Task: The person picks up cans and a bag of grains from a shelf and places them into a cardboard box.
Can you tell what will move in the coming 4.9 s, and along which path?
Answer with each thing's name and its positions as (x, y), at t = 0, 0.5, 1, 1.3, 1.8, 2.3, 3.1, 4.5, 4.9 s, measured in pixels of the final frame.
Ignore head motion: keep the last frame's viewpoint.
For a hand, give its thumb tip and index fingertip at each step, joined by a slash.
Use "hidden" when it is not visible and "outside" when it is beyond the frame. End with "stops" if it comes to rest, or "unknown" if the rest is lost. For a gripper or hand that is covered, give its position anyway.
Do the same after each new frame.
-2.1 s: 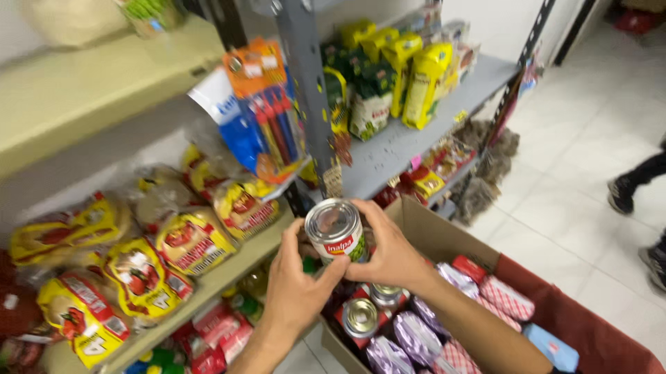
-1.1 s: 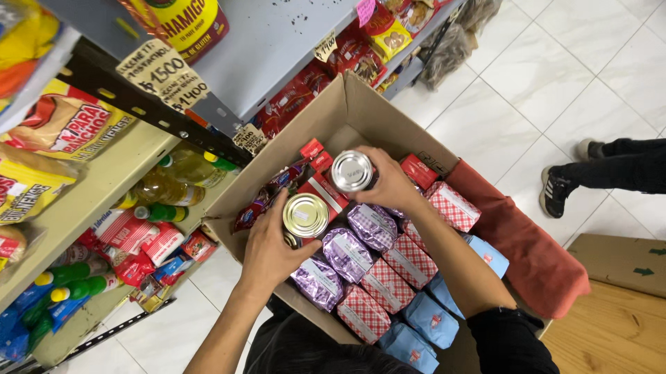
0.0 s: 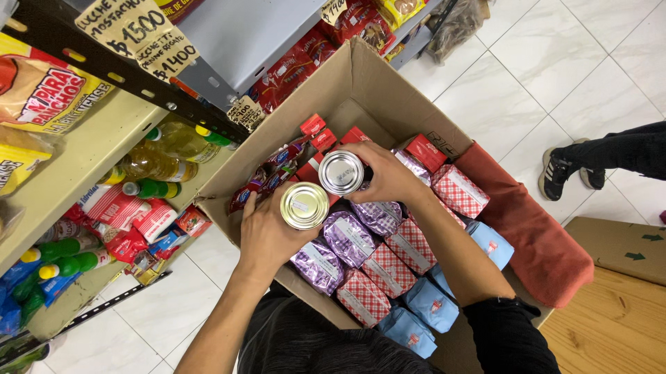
silver-topped Inalpa vegetable can: (342, 173) (344, 172) (346, 171) (348, 171) (347, 171) (321, 165) (324, 168) (353, 103) (366, 123)
blue-labelled can with gold lid and sticker: hidden (280, 235) (266, 217) (264, 215) (261, 212) stops
left hand: (321, 230)/(292, 186) (291, 260)/(266, 203) (279, 244)/(247, 187) (279, 240)/(242, 177) (316, 236)/(274, 163) (317, 229)/(276, 171) (323, 232)/(275, 177) stops
right hand: (344, 198)/(338, 149) (346, 198)/(338, 148) (349, 196)/(343, 147) (350, 196)/(344, 146) (348, 196)/(342, 148) (324, 193)/(323, 139) (330, 193)/(327, 141) (358, 125)/(359, 100) (377, 136)/(375, 128)

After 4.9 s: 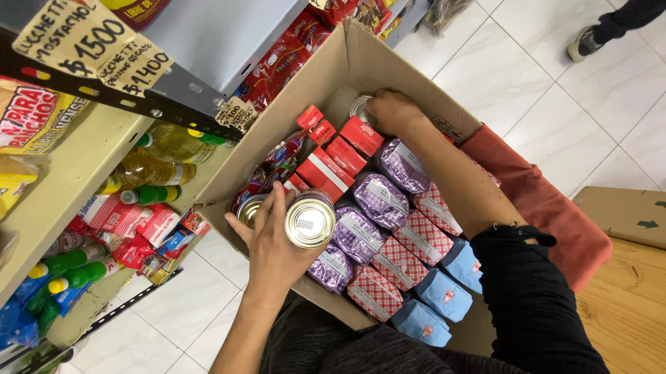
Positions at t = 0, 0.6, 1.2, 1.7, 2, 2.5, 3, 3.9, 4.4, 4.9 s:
silver-topped Inalpa vegetable can: (363, 109) (372, 120) (382, 118) (382, 118) (382, 118) hidden hidden hidden hidden hidden
left hand: (326, 236)/(273, 185) (325, 234)/(272, 183) (326, 236)/(270, 182) (307, 259)/(236, 205) (236, 299)/(210, 274) unknown
right hand: (376, 122)/(373, 114) (384, 123)/(367, 109) (395, 118)/(383, 107) (419, 141)/(419, 127) (341, 261)/(367, 268) unknown

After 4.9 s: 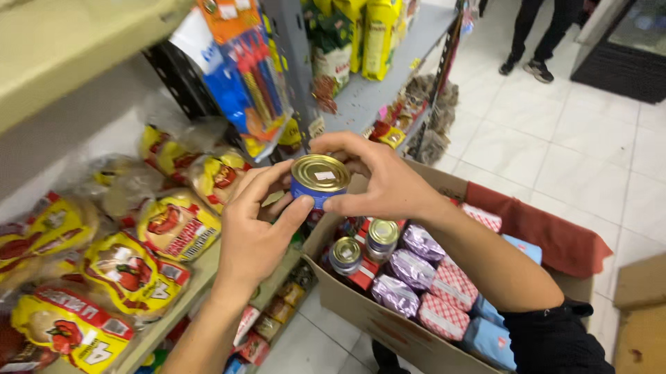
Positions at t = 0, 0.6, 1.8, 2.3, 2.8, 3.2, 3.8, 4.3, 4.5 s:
short blue can with gold lid: (319, 180) (425, 195) (401, 213) (407, 200) (416, 184) stops
left hand: (312, 200)/(291, 163) (391, 251)/(370, 224) (383, 275)/(357, 256) (382, 275)/(354, 253) (357, 281)/(331, 259) (283, 294)/(256, 271) (84, 83)/(10, 6) outside outside
right hand: (324, 203)/(315, 141) (432, 212)/(412, 177) (409, 207)/(399, 206) (419, 195)/(405, 193) (425, 187)/(450, 190) (361, 226)/(403, 225) (71, 21)/outside outside outside

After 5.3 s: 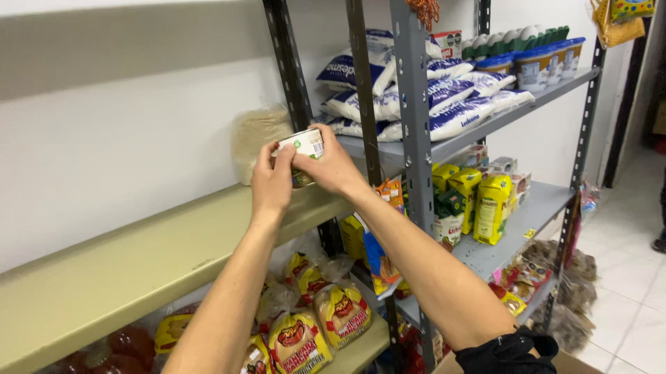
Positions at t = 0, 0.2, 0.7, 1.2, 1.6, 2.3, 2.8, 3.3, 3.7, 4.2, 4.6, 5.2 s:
white and green can of peas: (302, 154) (320, 178) (456, 320) (521, 327) (503, 345) outside outside (503, 363) (505, 367) (505, 367) (505, 367) hidden
left hand: (292, 145)/(285, 143) (306, 174)/(297, 168) (446, 346)/(421, 303) outside outside outside outside outside outside outside outside (238, 224)/(220, 215)
right hand: (284, 157)/(308, 128) (304, 192)/(325, 151) (447, 358)/(447, 277) (516, 358)/(517, 322) (509, 369)/(495, 334) outside/(490, 373) outside outside/(503, 356) (532, 354)/(561, 367) outside (358, 334)/(388, 343) (283, 142)/(298, 131)

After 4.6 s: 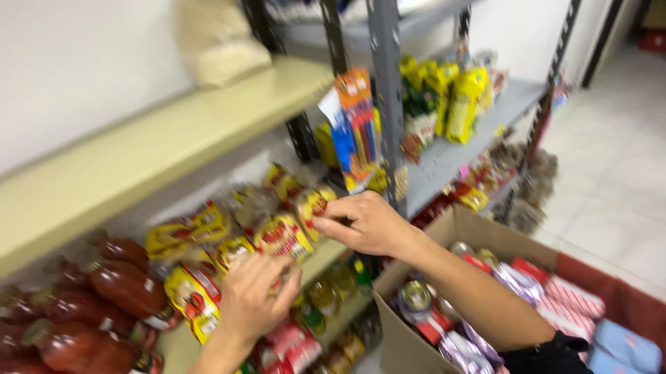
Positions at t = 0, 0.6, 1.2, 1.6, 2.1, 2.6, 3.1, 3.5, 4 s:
clear plastic bag of beige grains: (211, 26) (211, 26) (200, 23) (199, 22) outside (141, 35) (104, 101) (136, 157) (158, 227)
left hand: (298, 269)/(293, 267) (190, 131)/(170, 123) (200, 134)/(187, 133) (199, 133)/(188, 132) (197, 128)/(181, 125) (142, 76)/(90, 88) (71, 106)/(60, 114) (65, 157)/(90, 146) (126, 219)/(131, 194)
right hand: (318, 222)/(346, 228) (226, 32)/(244, 20) (187, 33)/(234, 13) (190, 33)/(237, 10) outside (121, 33)/(181, 16) (135, 69)/(172, 80) (165, 136)/(188, 117) (200, 161)/(191, 179)

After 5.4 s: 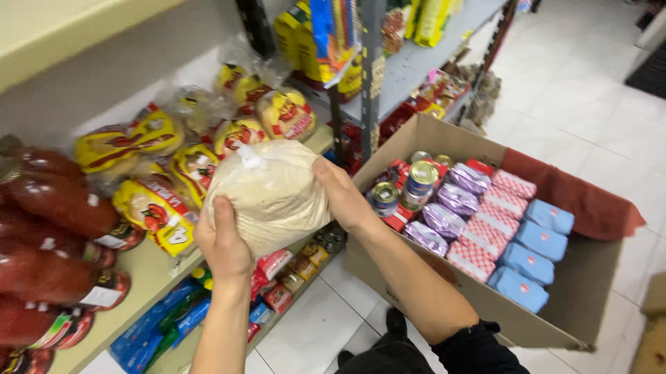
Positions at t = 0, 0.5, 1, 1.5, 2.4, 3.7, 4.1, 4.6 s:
clear plastic bag of beige grains: (268, 195) (402, 203) (555, 212) (581, 264) (551, 298) (541, 311) (543, 309) (562, 287)
left hand: (221, 195)/(231, 191) (387, 199)/(383, 195) (535, 231)/(516, 215) (594, 288)/(569, 277) (510, 309)/(517, 287) stops
right hand: (315, 158)/(295, 153) (443, 189)/(426, 186) (582, 207)/(584, 185) (597, 272)/(589, 256) (556, 327)/(546, 279) (522, 338)/(538, 294) (526, 339)/(538, 308) (546, 306)/(562, 285)

